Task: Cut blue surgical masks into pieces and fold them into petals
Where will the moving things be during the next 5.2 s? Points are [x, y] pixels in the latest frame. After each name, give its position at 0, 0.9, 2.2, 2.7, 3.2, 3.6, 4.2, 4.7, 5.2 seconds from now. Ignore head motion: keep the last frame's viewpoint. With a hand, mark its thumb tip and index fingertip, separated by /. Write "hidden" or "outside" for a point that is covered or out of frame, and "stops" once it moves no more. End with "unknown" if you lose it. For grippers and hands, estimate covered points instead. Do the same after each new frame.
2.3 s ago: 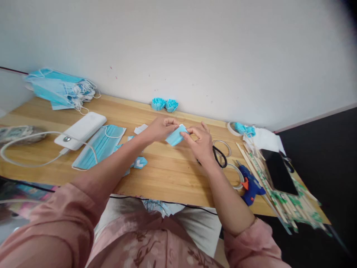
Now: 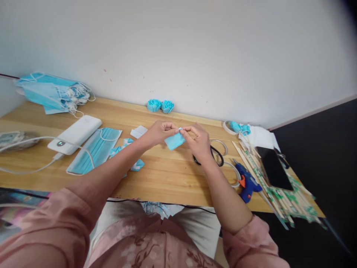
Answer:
blue mask piece: [175, 140] [183, 133] [176, 134] [176, 132] [177, 129] [177, 125] [181, 130] [179, 133] [181, 136]
left hand: [181, 131]/[176, 134] [180, 134]/[176, 138] [180, 129]/[176, 131] [178, 128]/[175, 129] [177, 125]/[171, 128] [177, 124]/[169, 128] [181, 129]/[174, 132] [183, 131]/[178, 134] [182, 135]/[181, 137]
right hand: [181, 130]/[180, 134] [191, 125]/[190, 129] [184, 131]/[182, 134] [181, 133]/[184, 133] [183, 130]/[187, 116] [177, 133]/[178, 133] [179, 130]/[182, 129] [183, 129]/[185, 121] [183, 131]/[182, 134]

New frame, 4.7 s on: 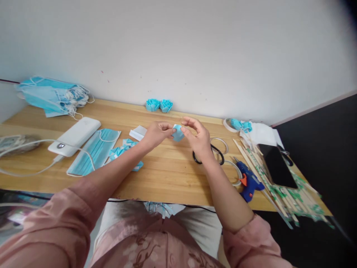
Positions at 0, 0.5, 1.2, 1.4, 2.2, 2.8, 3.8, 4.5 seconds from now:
blue mask piece: [177, 132] [179, 135] [176, 126] [178, 127] [176, 126] [181, 132] [173, 125] [167, 121]
black-handled scissors: [210, 153] [210, 153] [210, 153] [210, 153] [210, 153] [210, 153] [210, 153] [201, 150]
left hand: [180, 130]/[176, 133] [180, 134]/[179, 136] [174, 122]/[173, 127] [176, 125]/[174, 128] [173, 122]/[172, 126] [180, 127]/[176, 133] [175, 124]/[173, 124] [169, 118]/[167, 118]
right hand: [181, 128]/[182, 120] [181, 130]/[180, 133] [179, 128]/[177, 125] [178, 131]/[181, 135] [189, 122]/[184, 125] [190, 123]/[189, 129] [201, 116]/[200, 125] [203, 153]/[205, 142]

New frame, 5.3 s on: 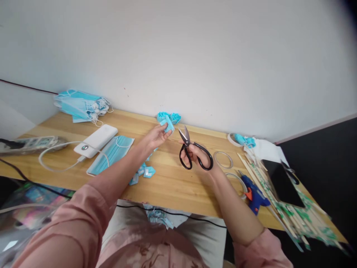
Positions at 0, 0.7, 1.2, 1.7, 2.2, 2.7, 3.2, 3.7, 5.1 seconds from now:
blue mask piece: [167, 124] [168, 126] [173, 130] [174, 128] [175, 129] [174, 129] [172, 128] [172, 129] [175, 132]
left hand: [166, 124]/[167, 122] [168, 126]/[168, 125] [172, 129]/[174, 128] [172, 128]/[174, 127] [173, 129]/[174, 127] [172, 129]/[174, 127] [174, 129]/[173, 127] [176, 129]/[174, 128] [180, 132]/[179, 131]
right hand: [189, 144]/[178, 142] [183, 146]/[176, 146] [185, 143]/[177, 144] [190, 142]/[179, 142] [191, 141]/[180, 143] [189, 141]/[179, 144] [187, 141]/[177, 145] [191, 143]/[178, 137] [189, 142]/[182, 134]

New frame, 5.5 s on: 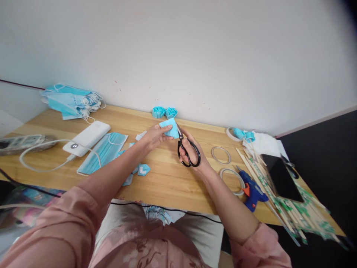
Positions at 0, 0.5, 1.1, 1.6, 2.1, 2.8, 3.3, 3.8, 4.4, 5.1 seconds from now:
blue mask piece: [170, 128] [172, 129] [174, 131] [172, 131] [174, 133] [171, 133] [173, 133] [163, 137] [169, 138] [183, 139]
black-handled scissors: [185, 146] [186, 146] [187, 145] [187, 145] [187, 145] [186, 145] [200, 139] [190, 146] [192, 148] [192, 148]
left hand: [175, 126]/[174, 127] [175, 126]/[174, 127] [178, 129]/[177, 130] [177, 129]/[176, 130] [178, 131]/[178, 132] [178, 131]/[178, 132] [176, 129]/[174, 129] [177, 129]/[174, 131] [181, 134]/[181, 135] [167, 111]/[169, 115]
right hand: [183, 137]/[180, 129] [188, 137]/[179, 128] [187, 137]/[180, 128] [185, 138]/[180, 128] [188, 137]/[178, 129] [187, 137]/[180, 130] [196, 129]/[194, 128] [194, 148]/[186, 140] [177, 142]/[179, 133] [191, 135]/[192, 139]

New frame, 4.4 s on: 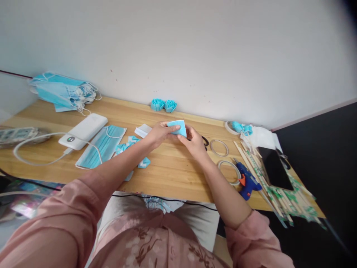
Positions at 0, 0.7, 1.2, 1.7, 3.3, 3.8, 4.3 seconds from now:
blue mask piece: [177, 128] [187, 128] [185, 128] [184, 123] [184, 116] [166, 134] [167, 136]
blue mask piece with white backing: [143, 131] [143, 131] [143, 131] [143, 131] [143, 131] [143, 131] [142, 121]
left hand: [181, 127]/[181, 128] [168, 103]/[169, 107] [155, 143]/[160, 133] [142, 163]/[149, 157] unknown
right hand: [177, 135]/[179, 126] [191, 129]/[192, 132] [188, 131]/[188, 133] [187, 131]/[188, 134] [188, 127]/[187, 131] [171, 127]/[170, 127] [152, 121]/[152, 122]

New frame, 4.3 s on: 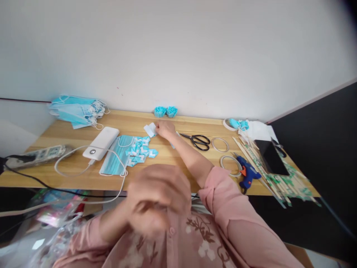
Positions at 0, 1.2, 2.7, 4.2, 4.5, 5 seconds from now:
blue mask piece with white backing: [151, 130] [187, 134] [182, 132] [186, 135] [187, 136] [191, 135]
left hand: [162, 243]/[185, 230] [183, 131]/[185, 125] [173, 126]/[182, 131] [184, 135]/[183, 136] [184, 137]/[183, 139] [183, 134]/[183, 133]
right hand: [158, 128]/[157, 128] [196, 135]/[192, 123] [187, 130]/[187, 133] [186, 134]/[185, 133] [185, 134]/[185, 137] [189, 132]/[188, 135]

